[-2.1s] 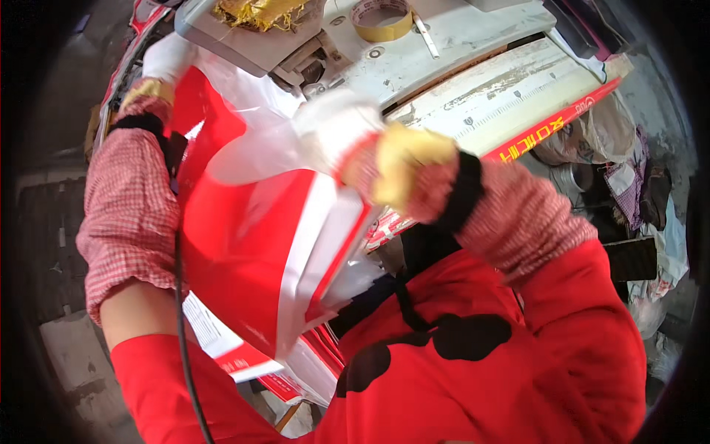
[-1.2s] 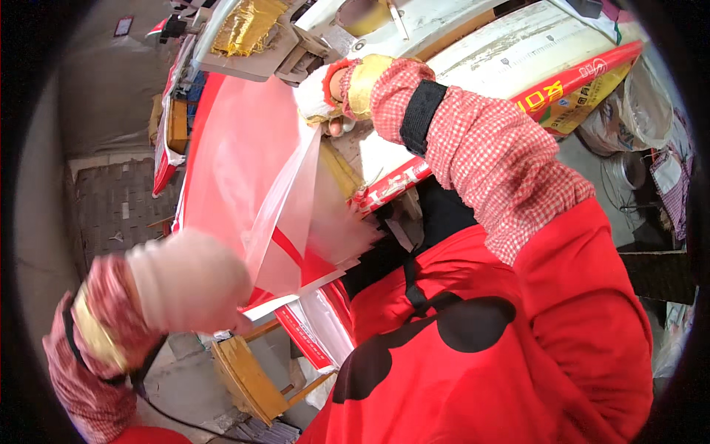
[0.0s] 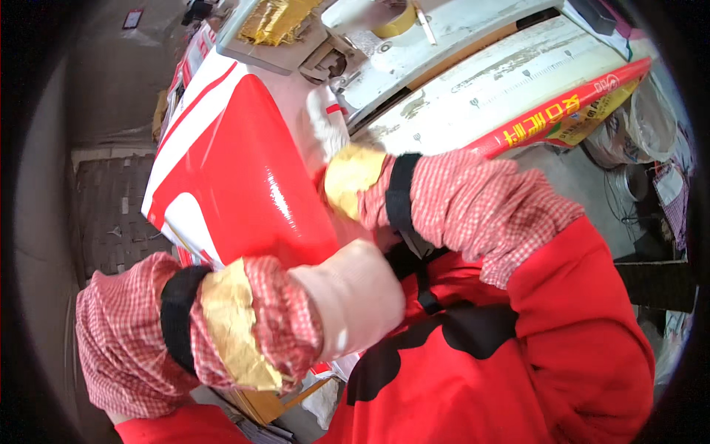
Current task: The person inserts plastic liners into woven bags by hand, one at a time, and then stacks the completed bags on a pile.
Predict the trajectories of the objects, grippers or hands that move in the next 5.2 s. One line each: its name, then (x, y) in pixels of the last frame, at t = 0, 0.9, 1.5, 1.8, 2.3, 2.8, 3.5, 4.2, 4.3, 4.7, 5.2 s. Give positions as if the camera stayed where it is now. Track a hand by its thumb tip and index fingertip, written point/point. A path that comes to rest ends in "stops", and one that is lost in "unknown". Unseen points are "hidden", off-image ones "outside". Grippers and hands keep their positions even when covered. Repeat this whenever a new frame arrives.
red and white woven bag with plastic liner: (238, 172) (245, 175) (237, 153) (237, 137) (238, 154) (218, 91) (165, 225) (167, 280) (178, 291) (186, 224) (177, 172)
left hand: (347, 326)/(340, 325) (362, 303)/(352, 294) (362, 279)/(363, 272) (350, 263)/(339, 251) (361, 281)/(384, 256) (328, 150)/(332, 150) (69, 244)/(67, 235) (218, 323)/(173, 320) (278, 324)/(235, 322) (257, 281)/(206, 270) unknown
right hand: (341, 204)/(344, 193) (326, 192)/(322, 195) (349, 139)/(354, 127) (341, 144)/(347, 135) (329, 165)/(336, 161) (341, 136)/(344, 130) (290, 126)/(264, 98) (156, 159)/(152, 136) (156, 159)/(156, 143) (260, 28)/(265, 29) (305, 30)/(311, 30)

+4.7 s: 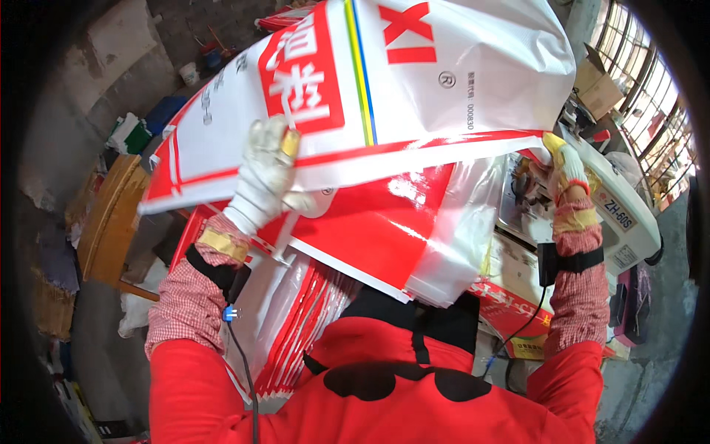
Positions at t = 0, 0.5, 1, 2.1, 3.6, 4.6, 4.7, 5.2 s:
red and white woven bag with plastic liner: (366, 94) (415, 70) (300, 227) (239, 297) (306, 324) stops
red and white woven bag with plastic liner: (366, 222) (366, 222) (366, 222) (366, 222) (333, 191) (371, 165) (383, 158) (372, 157)
right hand: (551, 137)/(545, 136) (571, 187)/(561, 181) (333, 358)/(330, 363) (297, 236)/(307, 239) (422, 342)/(409, 333) (441, 245)/(439, 243) (460, 211)/(459, 202) (432, 149)/(434, 143)

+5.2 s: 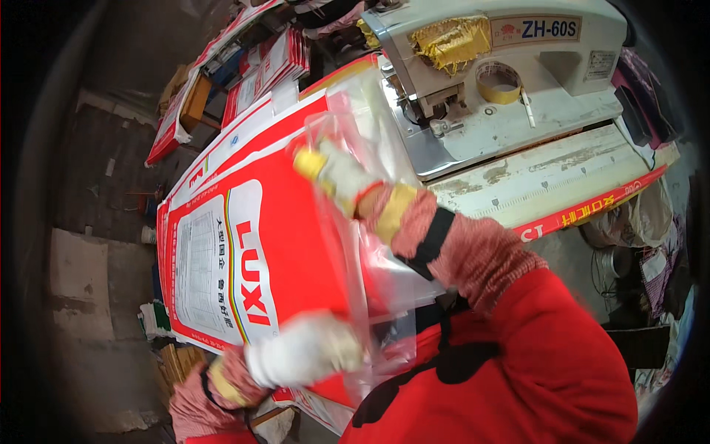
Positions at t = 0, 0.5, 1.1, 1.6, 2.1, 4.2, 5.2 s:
red and white woven bag with plastic liner: (261, 250) (292, 280) (273, 244) (298, 264) (310, 256) (295, 208) (298, 184)
left hand: (347, 367)/(352, 362) (303, 120)/(298, 111) (248, 13)/(241, 15) (263, 44)/(267, 37) (275, 36)/(272, 40) (459, 217)/(483, 211) (459, 387)/(457, 377)
right hand: (303, 178)/(305, 163) (302, 232)/(296, 220) (358, 303)/(340, 271) (427, 230)/(427, 192) (373, 242)/(378, 230) (422, 156)/(422, 155) (453, 187)/(464, 183)

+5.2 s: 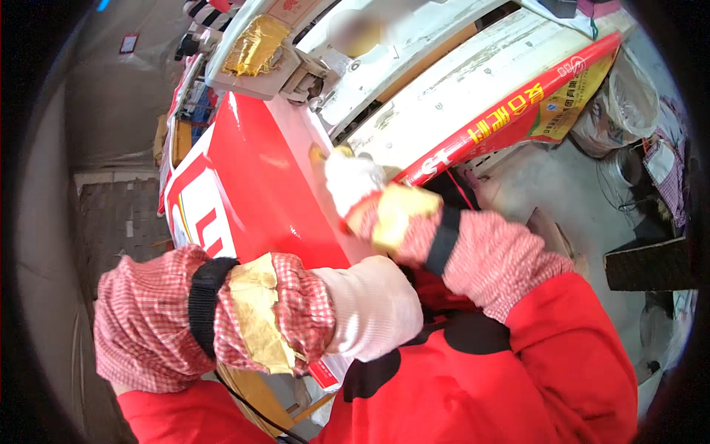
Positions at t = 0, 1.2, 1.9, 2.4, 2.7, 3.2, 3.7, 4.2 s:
red and white woven bag with plastic liner: (255, 189) (239, 136) (229, 170) (206, 139) (208, 129) (169, 204) (226, 292) (272, 350)
left hand: (370, 336)/(366, 325) (258, 274)/(269, 237) (182, 132)/(195, 125) (315, 184)/(310, 180) (274, 140)/(279, 145) (139, 282)/(130, 278) (234, 307)/(241, 304) (305, 403)/(310, 398)
right hand: (360, 146)/(364, 139) (323, 113)/(338, 134) (331, 141)/(320, 147) (320, 142)/(326, 143) (295, 157)/(294, 117) (225, 213)/(229, 213) (259, 264)/(258, 259) (260, 245)/(267, 238)

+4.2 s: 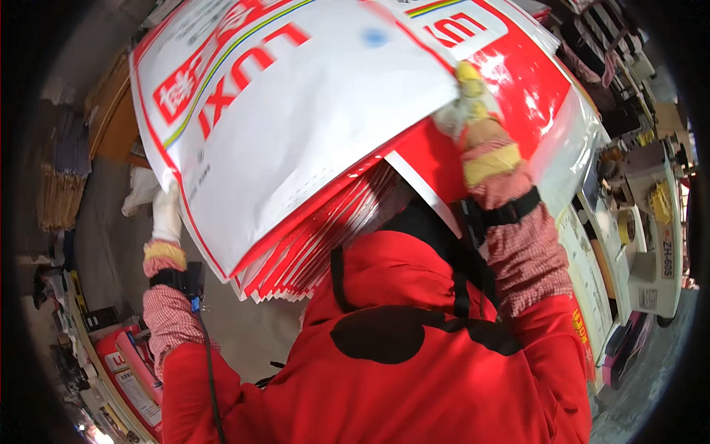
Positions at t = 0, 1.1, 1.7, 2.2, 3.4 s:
red and white woven bag with plastic liner: (288, 122) (317, 148) stops
red and white woven bag with plastic liner: (499, 78) (499, 78) (452, 57) (470, 61) (440, 96)
left hand: (172, 185)/(179, 184) (240, 253)/(231, 242) (517, 188)/(519, 168) (535, 153)/(525, 143) (601, 113)/(613, 114)
right hand: (445, 72)/(437, 72) (370, 223)/(364, 223) (507, 237)/(503, 232) (523, 172)/(522, 170) (527, 89)/(527, 82)

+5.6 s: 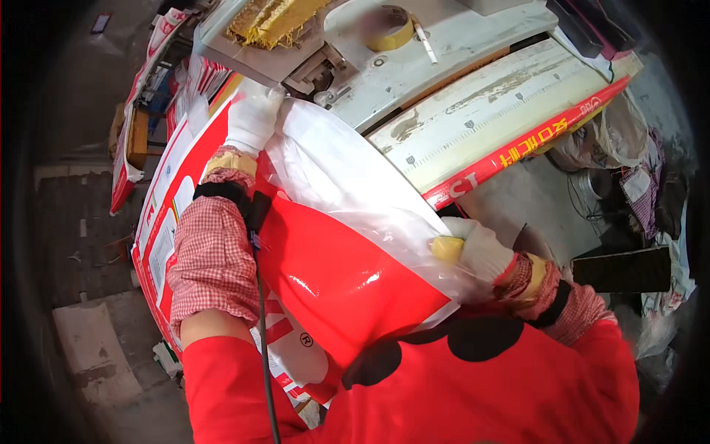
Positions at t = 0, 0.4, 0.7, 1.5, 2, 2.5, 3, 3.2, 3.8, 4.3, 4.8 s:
red and white woven bag with plastic liner: (322, 266) (321, 257) (314, 246) (281, 268) (253, 200) (230, 157) (215, 105) (196, 188) (244, 200) (221, 139) (180, 137)
left hand: (276, 101)/(277, 91) (285, 113)/(289, 104) (282, 93)/(283, 88) (377, 234)/(392, 197) (258, 359)/(231, 343) (322, 325)/(305, 299) (260, 250)/(252, 243) (273, 343)/(268, 333) (408, 341)/(410, 328) (252, 262)/(249, 263) (318, 170)/(312, 169)
right hand: (434, 253)/(420, 238) (432, 259)/(437, 245) (424, 245)/(408, 207) (312, 137)/(315, 131) (329, 148)/(328, 145) (340, 189)/(337, 181) (235, 200)/(232, 187) (304, 206)/(296, 194) (318, 145)/(298, 174) (310, 167)/(309, 167) (313, 128)/(305, 131)

